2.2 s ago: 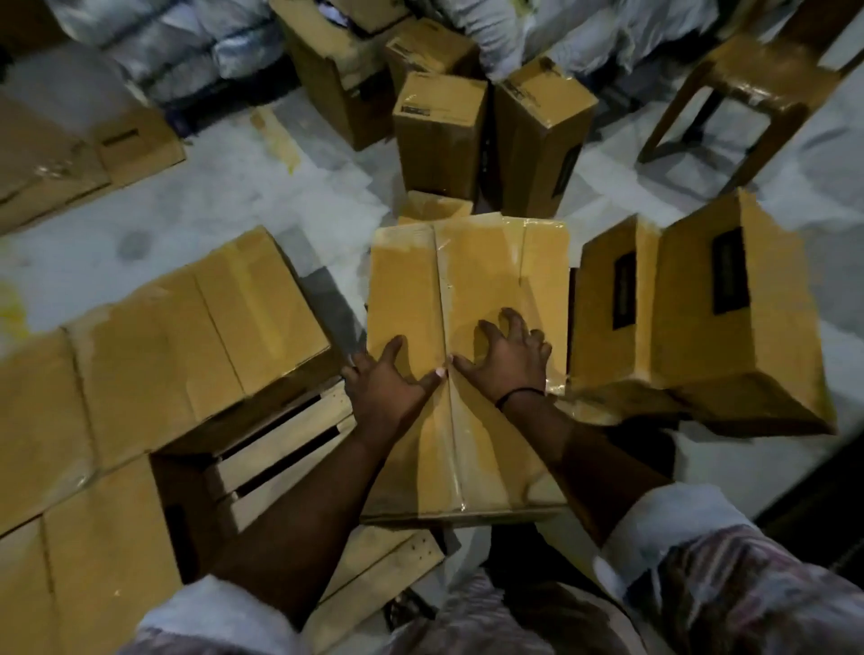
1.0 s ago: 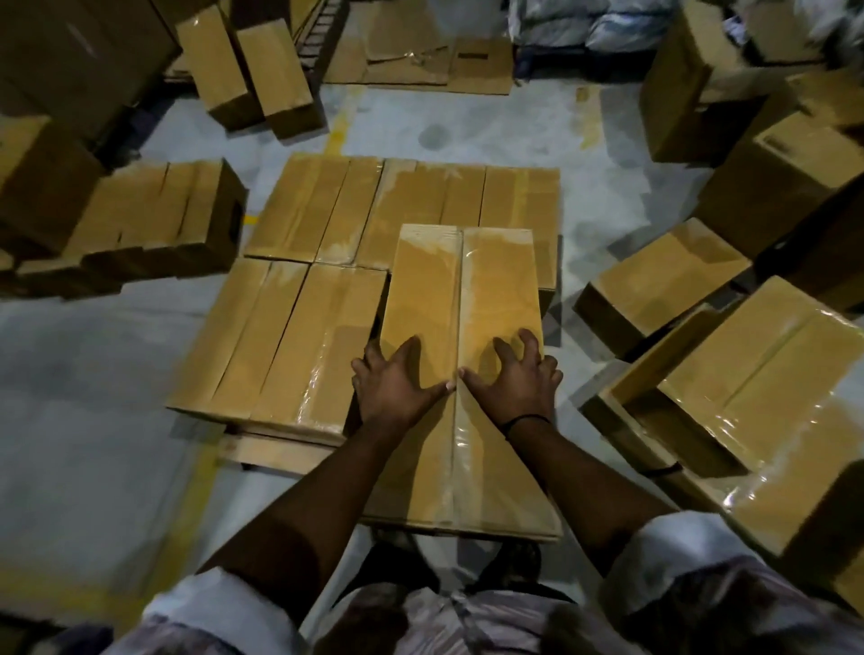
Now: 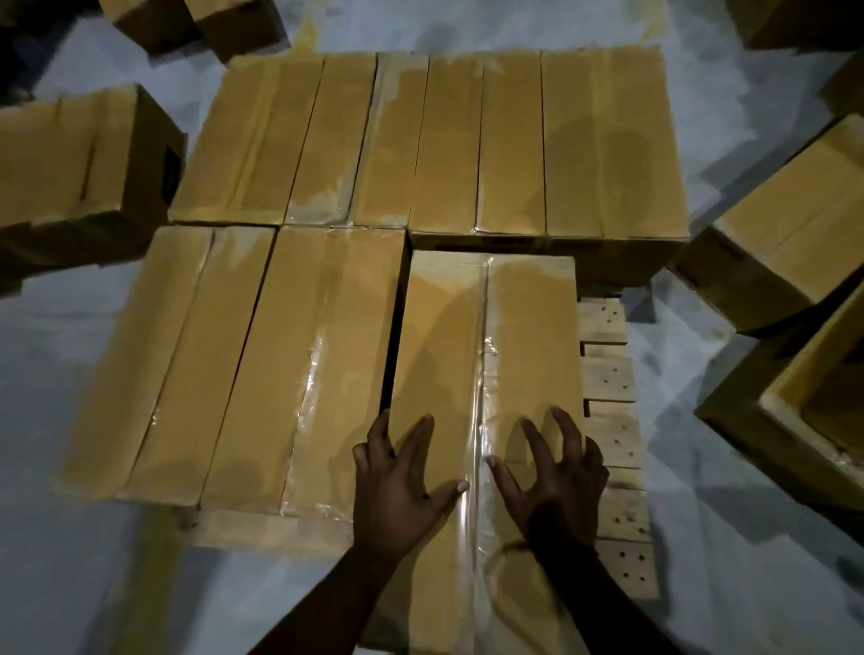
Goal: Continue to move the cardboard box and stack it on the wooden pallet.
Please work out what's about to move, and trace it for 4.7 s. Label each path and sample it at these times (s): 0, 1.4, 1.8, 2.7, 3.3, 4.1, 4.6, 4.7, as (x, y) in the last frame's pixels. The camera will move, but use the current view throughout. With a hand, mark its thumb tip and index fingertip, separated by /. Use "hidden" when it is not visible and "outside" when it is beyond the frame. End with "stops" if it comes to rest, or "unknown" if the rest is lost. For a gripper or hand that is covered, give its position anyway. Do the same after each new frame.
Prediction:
cardboard box with clear tape: (483, 452) (457, 385) (456, 384) (458, 378) stops
left hand: (469, 481)/(426, 414) (399, 549)/(393, 432) (394, 546)/(392, 433) (395, 538)/(392, 430) (454, 531)/(422, 437) outside unknown
right hand: (493, 461)/(527, 426) (451, 572)/(491, 479) (465, 564)/(488, 477) (453, 547)/(491, 464) (473, 523)/(522, 456) outside unknown

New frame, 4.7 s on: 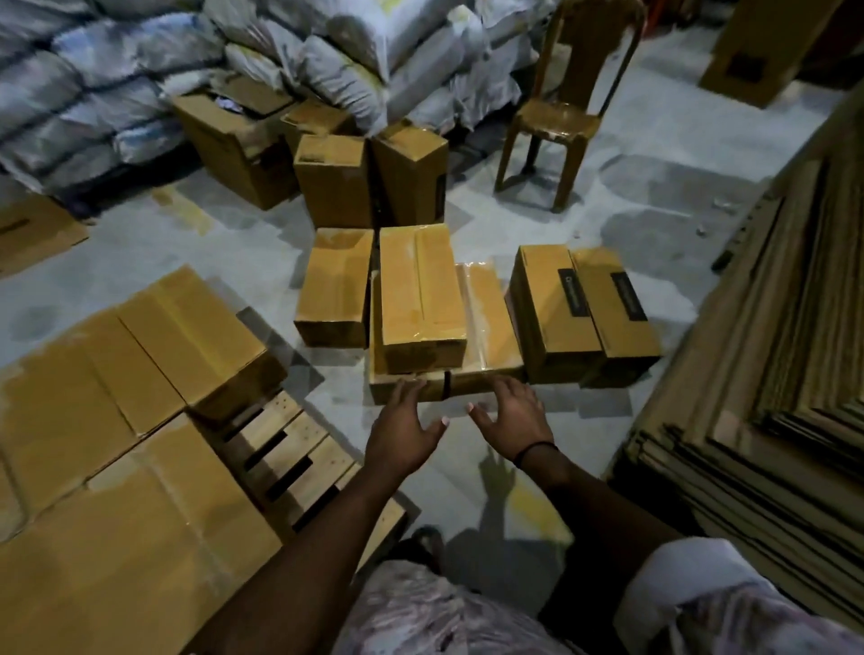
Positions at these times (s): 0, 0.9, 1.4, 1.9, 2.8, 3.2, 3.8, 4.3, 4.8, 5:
cardboard box with yellowish tape: (421, 294) (421, 294) (421, 294) (418, 296) (344, 390) (331, 424) (305, 450) (293, 450) (292, 447) (289, 444)
left hand: (448, 416)/(425, 381) (396, 305)/(381, 295) (407, 294)/(394, 286) (412, 278)/(395, 267) (330, 372)/(292, 366) (304, 409)/(266, 407) (289, 455)/(245, 455) (279, 463)/(238, 456) (289, 482)/(249, 460) (303, 517)/(260, 483)
right hand: (471, 404)/(491, 384) (436, 278)/(449, 275) (438, 274)/(446, 266) (435, 278)/(445, 265) (334, 367)/(345, 342) (315, 410)/(328, 380) (290, 436)/(294, 406) (281, 436)/(283, 413) (291, 453)/(286, 416) (307, 478)/(299, 436)

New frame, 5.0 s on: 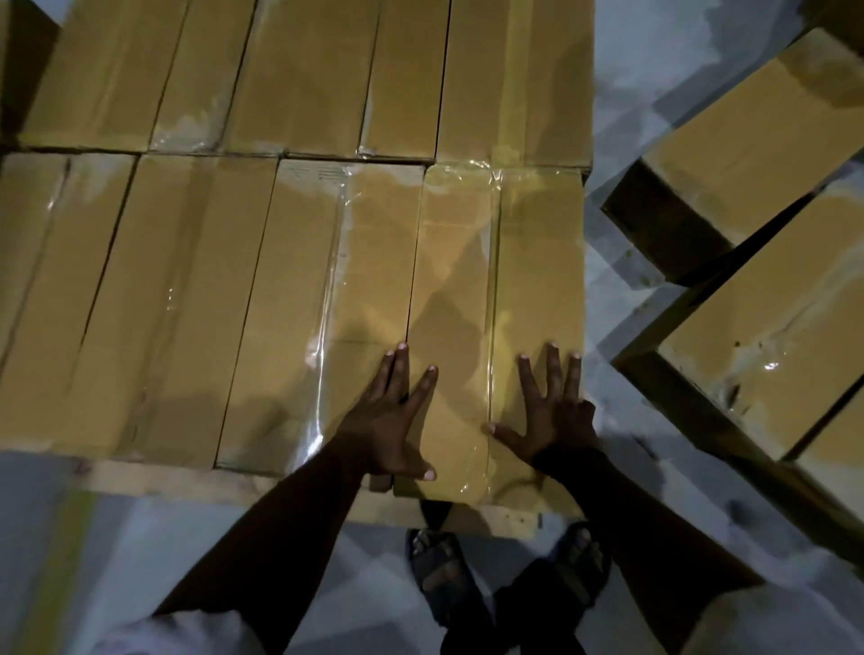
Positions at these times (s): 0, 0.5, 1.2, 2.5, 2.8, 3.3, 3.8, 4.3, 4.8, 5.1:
left hand: (439, 476)/(429, 365) (410, 506)/(426, 397) (412, 501)/(427, 400) (414, 495)/(429, 397) (412, 492)/(429, 397) (413, 486)/(429, 398) (414, 485)/(430, 398) (425, 502)/(428, 397) (479, 501)/(423, 399) (508, 509)/(506, 413)
right hand: (486, 426)/(527, 354) (494, 528)/(518, 424) (497, 519)/(517, 421) (496, 516)/(538, 403) (496, 515)/(537, 406) (503, 517)/(536, 411) (505, 513)/(536, 412) (505, 512)/(535, 412) (512, 512)/(535, 412) (521, 511)/(534, 413)

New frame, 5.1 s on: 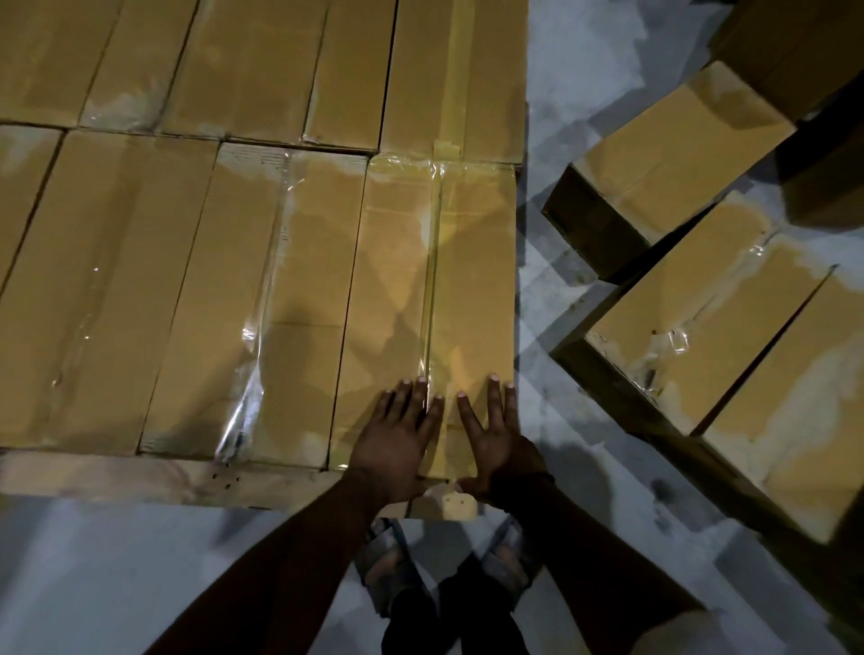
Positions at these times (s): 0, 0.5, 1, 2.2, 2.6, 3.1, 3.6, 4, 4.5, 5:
cardboard box with yellowish tape: (429, 313) (433, 314) (404, 515) stops
cardboard box with crumpled clear tape: (702, 315) (702, 315) (702, 315) (732, 300) (721, 299) (719, 304) (839, 314) outside (572, 271) (437, 275)
left hand: (440, 480)/(438, 387) (430, 472)/(437, 387) (478, 449)/(482, 379) (699, 308)/(688, 274) (699, 295)/(682, 267) (681, 292)/(683, 276) (857, 297)/(805, 255) outside (563, 358)/(408, 187) (369, 357)/(306, 250)
right hand: (452, 481)/(465, 388) (451, 482)/(466, 390) (493, 441)/(522, 391) (758, 333)/(784, 328) (743, 324)/(771, 322) (735, 321)/(771, 319) (858, 324)/outside outside (644, 256)/(681, 176) (501, 323)/(531, 248)

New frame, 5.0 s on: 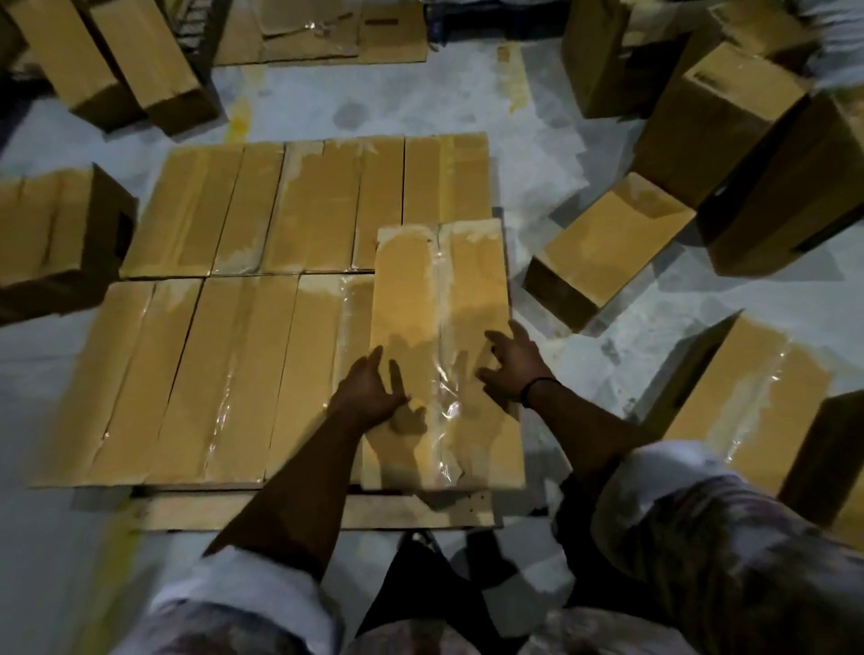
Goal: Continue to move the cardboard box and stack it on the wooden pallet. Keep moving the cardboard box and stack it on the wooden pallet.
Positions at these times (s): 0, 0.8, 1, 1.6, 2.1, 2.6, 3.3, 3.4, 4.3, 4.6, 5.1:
cardboard box with crumpled clear tape: (443, 354) (450, 353) (450, 343) (450, 344) (449, 345) (445, 346) (453, 335) stops
cardboard box with pale torn strip: (747, 398) (747, 398) (747, 398) (747, 398) (747, 398) (747, 398) (747, 398) (747, 398) (747, 398) (739, 406) (769, 398)
left hand: (414, 397)/(378, 348) (384, 483)/(383, 422) (385, 476)/(384, 414) (392, 486)/(386, 422) (392, 488)/(379, 428) (395, 483)/(379, 420) (520, 425)/(522, 364) (565, 429)/(565, 366) (748, 409)/(728, 380) (731, 407)/(724, 372) (793, 395)/(766, 352)
right hand: (476, 375)/(488, 335) (488, 482)/(507, 418) (492, 473)/(506, 414) (500, 480)/(509, 422) (508, 489)/(512, 430) (509, 478)/(509, 426) (619, 469)/(642, 427) (672, 481)/(698, 445) (804, 440)/(825, 432) (774, 427)/(801, 416) (794, 401)/(825, 393)

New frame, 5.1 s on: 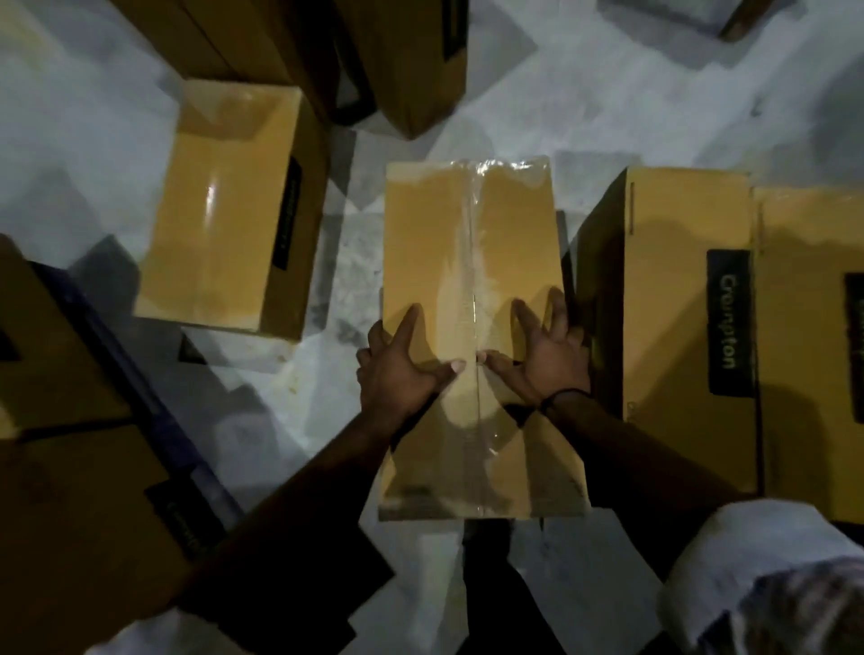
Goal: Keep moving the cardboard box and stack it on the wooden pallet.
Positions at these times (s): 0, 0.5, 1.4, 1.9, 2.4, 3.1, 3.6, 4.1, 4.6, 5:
cardboard box with pale torn strip: (477, 338) outside hidden outside outside outside outside outside outside outside

